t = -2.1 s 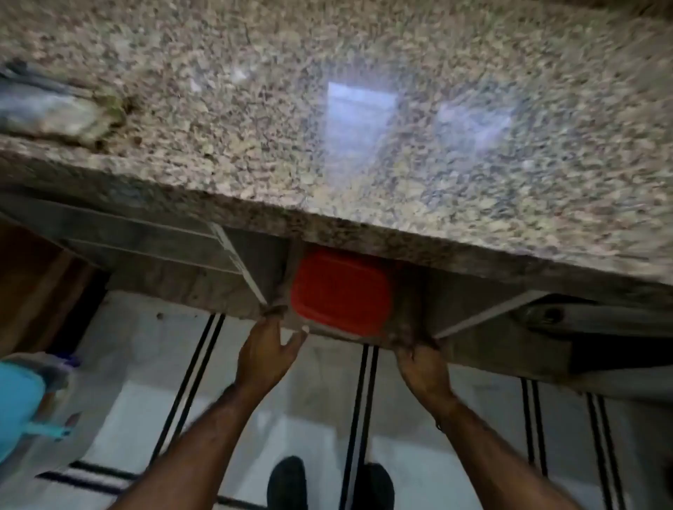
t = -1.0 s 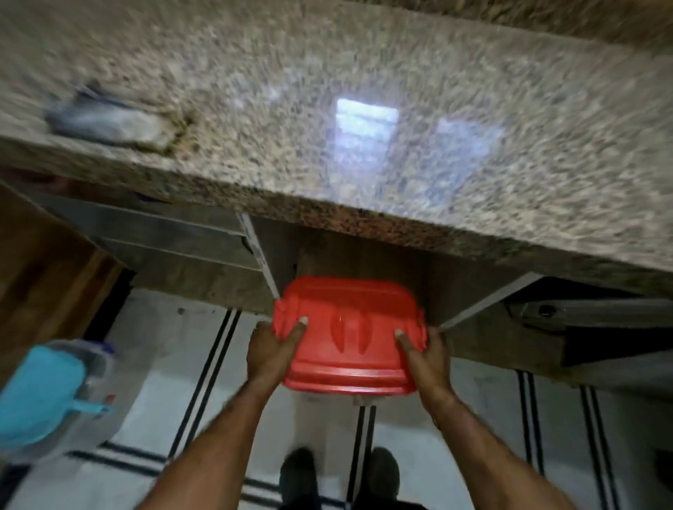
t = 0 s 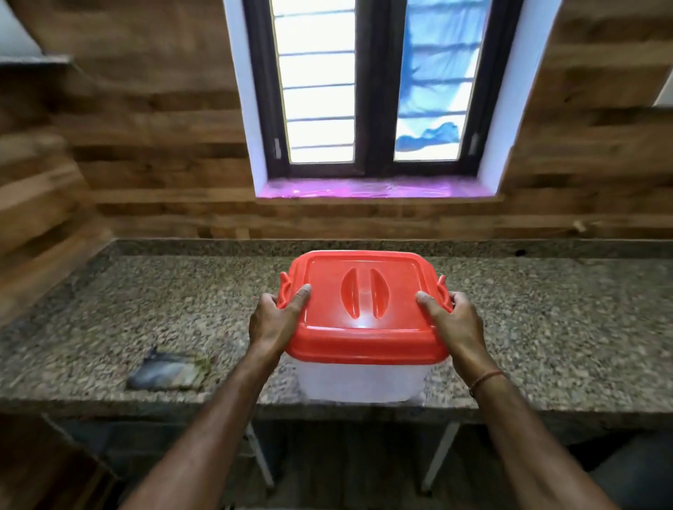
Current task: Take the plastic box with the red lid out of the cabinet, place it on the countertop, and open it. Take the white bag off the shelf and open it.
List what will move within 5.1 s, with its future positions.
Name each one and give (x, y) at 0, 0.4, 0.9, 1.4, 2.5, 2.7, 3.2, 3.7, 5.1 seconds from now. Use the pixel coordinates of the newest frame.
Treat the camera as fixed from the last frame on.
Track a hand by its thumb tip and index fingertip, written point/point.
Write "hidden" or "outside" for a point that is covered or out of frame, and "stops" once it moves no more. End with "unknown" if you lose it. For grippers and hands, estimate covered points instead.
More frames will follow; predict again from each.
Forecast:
translucent plastic box with red handles: (363, 373) (396, 312) (391, 314) (385, 313) (371, 288) stops
red plastic lid: (364, 302) (396, 264) (390, 264) (387, 262) (397, 224) (451, 219) (509, 285) (482, 312) hidden
left hand: (309, 281)/(289, 300) (354, 246)/(340, 268) (325, 267)/(338, 279) (345, 249)/(336, 254) (360, 213)/(340, 217) (400, 207)/(381, 215) (448, 252)/(422, 243) (445, 255)/(419, 244) (137, 132)/(113, 124)
right hand: (421, 289)/(435, 292) (439, 253)/(445, 261) (433, 250)/(437, 262) (452, 254)/(439, 273) (437, 230)/(453, 225) (488, 230)/(501, 229) (543, 280)/(553, 287) (515, 317)/(525, 316) (191, 115)/(198, 118)

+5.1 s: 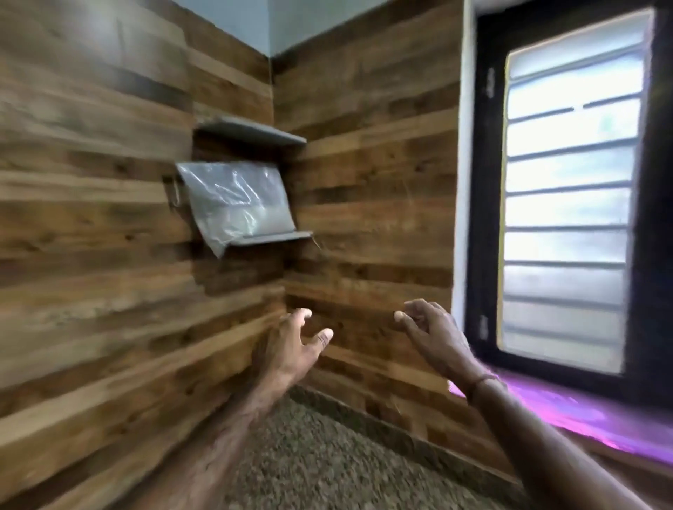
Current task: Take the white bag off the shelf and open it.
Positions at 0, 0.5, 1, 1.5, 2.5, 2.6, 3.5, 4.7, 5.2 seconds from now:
white plastic zip bag: (238, 204) (238, 204) (232, 210) (234, 198) (399, 497) outside outside outside outside
left hand: (332, 329)/(312, 312) (240, 190)/(222, 176) (206, 157)/(194, 155) (214, 138)/(207, 141) (373, 431)/(347, 435) (377, 484)/(351, 487) outside outside outside
right hand: (396, 314)/(400, 312) (287, 198)/(293, 190) (243, 164)/(237, 148) (255, 153)/(257, 158) (424, 418)/(438, 423) (430, 461)/(442, 466) outside outside (487, 475)/(499, 492)

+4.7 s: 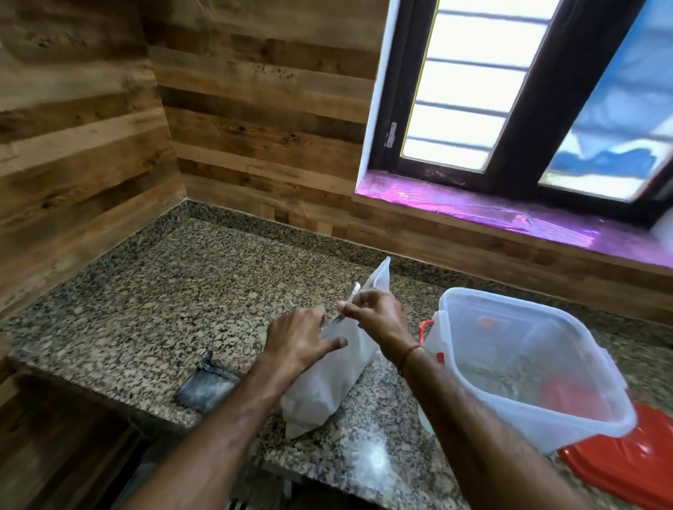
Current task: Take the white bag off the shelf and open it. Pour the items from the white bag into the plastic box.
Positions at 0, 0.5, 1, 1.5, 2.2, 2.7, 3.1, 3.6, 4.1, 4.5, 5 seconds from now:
white plastic zip bag: (336, 363) (346, 346) (346, 341) (342, 351) (347, 351) (342, 356) (343, 344) (343, 329) (449, 253) (491, 275) (494, 270)
dirty grey and yellow cloth: (212, 387) (212, 387) (212, 387) (212, 387) (212, 387) (212, 387) (212, 387) (233, 381) (391, 324) (393, 350) (396, 381)
left hand: (347, 332)/(323, 318) (328, 335)/(317, 340) (314, 361)/(301, 353) (276, 351)/(304, 393) (314, 383)/(285, 359) (293, 356)/(310, 383) unknown
right hand: (340, 303)/(350, 316) (390, 252)/(397, 261) (374, 253)/(388, 263) (378, 272)/(385, 278) (395, 288)/(386, 286) (345, 290)/(369, 291) unknown

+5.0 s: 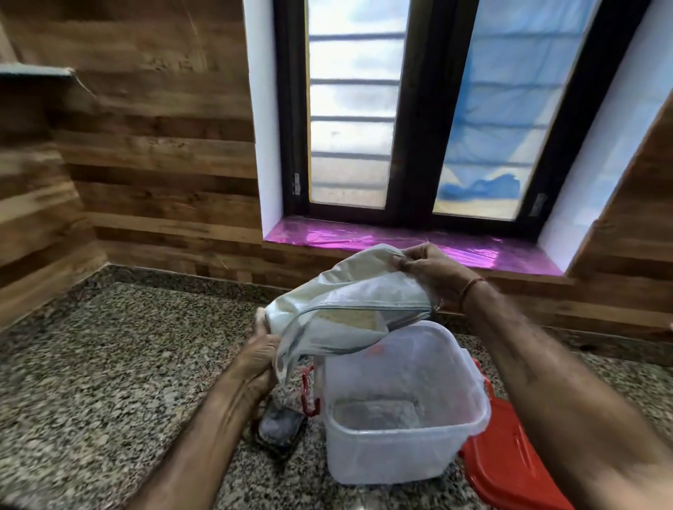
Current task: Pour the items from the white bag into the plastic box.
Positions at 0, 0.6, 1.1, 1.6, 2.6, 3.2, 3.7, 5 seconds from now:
white plastic zip bag: (347, 303) (367, 311) (382, 318) (395, 331) (400, 358) (403, 354) (398, 361) (398, 373)
left hand: (313, 330)/(283, 307) (305, 302)/(331, 307) (336, 315)/(340, 296) (347, 324)/(347, 312) (352, 337)/(333, 324) (350, 323)/(340, 311) (339, 313)/(339, 315) (368, 319)/(370, 321)
right hand: (389, 258)/(385, 270) (426, 264)/(415, 266) (438, 299)/(430, 293) (466, 305)/(448, 294) (451, 351)/(461, 313) (466, 326)/(475, 307) (451, 330)/(464, 329) (406, 341)/(406, 326)

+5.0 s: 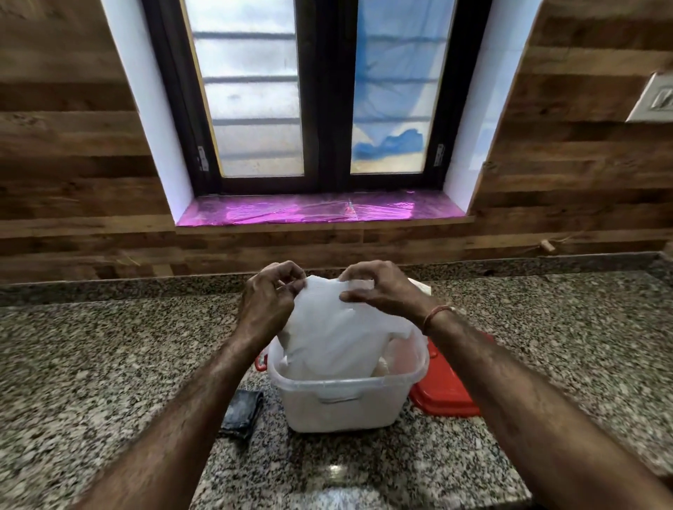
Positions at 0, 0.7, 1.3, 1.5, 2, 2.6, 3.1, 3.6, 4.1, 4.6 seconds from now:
white plastic zip bag: (339, 328) (332, 318) (336, 315) (335, 310) (341, 324) (332, 317) (338, 328) (333, 311) (327, 315) (334, 312)
left hand: (302, 285)/(304, 286) (296, 275)/(291, 279) (293, 334)/(287, 336) (289, 340)/(283, 349) (307, 246)/(296, 221) (291, 265)/(288, 266) (335, 281)/(338, 279) (318, 271)/(316, 276) (307, 264)/(308, 268) (360, 238)/(351, 245)
right hand: (341, 297)/(340, 284) (332, 274)/(335, 269) (327, 249)/(336, 255) (335, 242)/(345, 249) (319, 255)/(327, 261) (343, 284)/(346, 273) (361, 266)/(364, 261) (387, 276)/(376, 263) (388, 290)/(396, 300) (386, 291)/(399, 308)

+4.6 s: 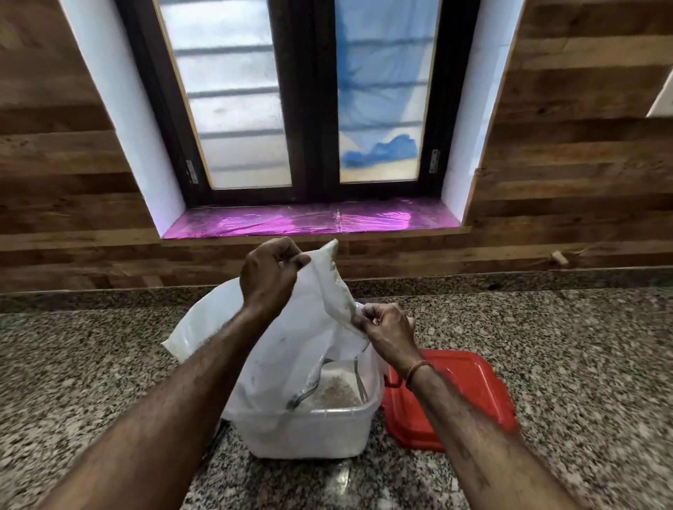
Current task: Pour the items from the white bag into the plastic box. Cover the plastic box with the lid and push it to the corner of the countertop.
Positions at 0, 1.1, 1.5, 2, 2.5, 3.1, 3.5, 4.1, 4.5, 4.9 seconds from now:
white plastic zip bag: (282, 334) (285, 339) (264, 333) (262, 329) (253, 309) (252, 299) (217, 302) outside (7, 430) outside
left hand: (311, 256)/(300, 264) (313, 277)/(298, 274) (249, 282)/(240, 288) (240, 268)/(234, 279) (228, 246)/(211, 277) (211, 250)/(208, 274) (181, 265)/(179, 278) outside (13, 436)/(3, 412) (38, 380)/(23, 357)
right hand: (347, 312)/(360, 331) (350, 312)/(360, 320) (337, 328)/(342, 322) (347, 323)/(368, 336) (343, 293)/(355, 304) (332, 280)/(305, 284) (285, 273)/(286, 284) (83, 354)/(103, 333) (64, 407)/(104, 383) (63, 373)/(96, 347)

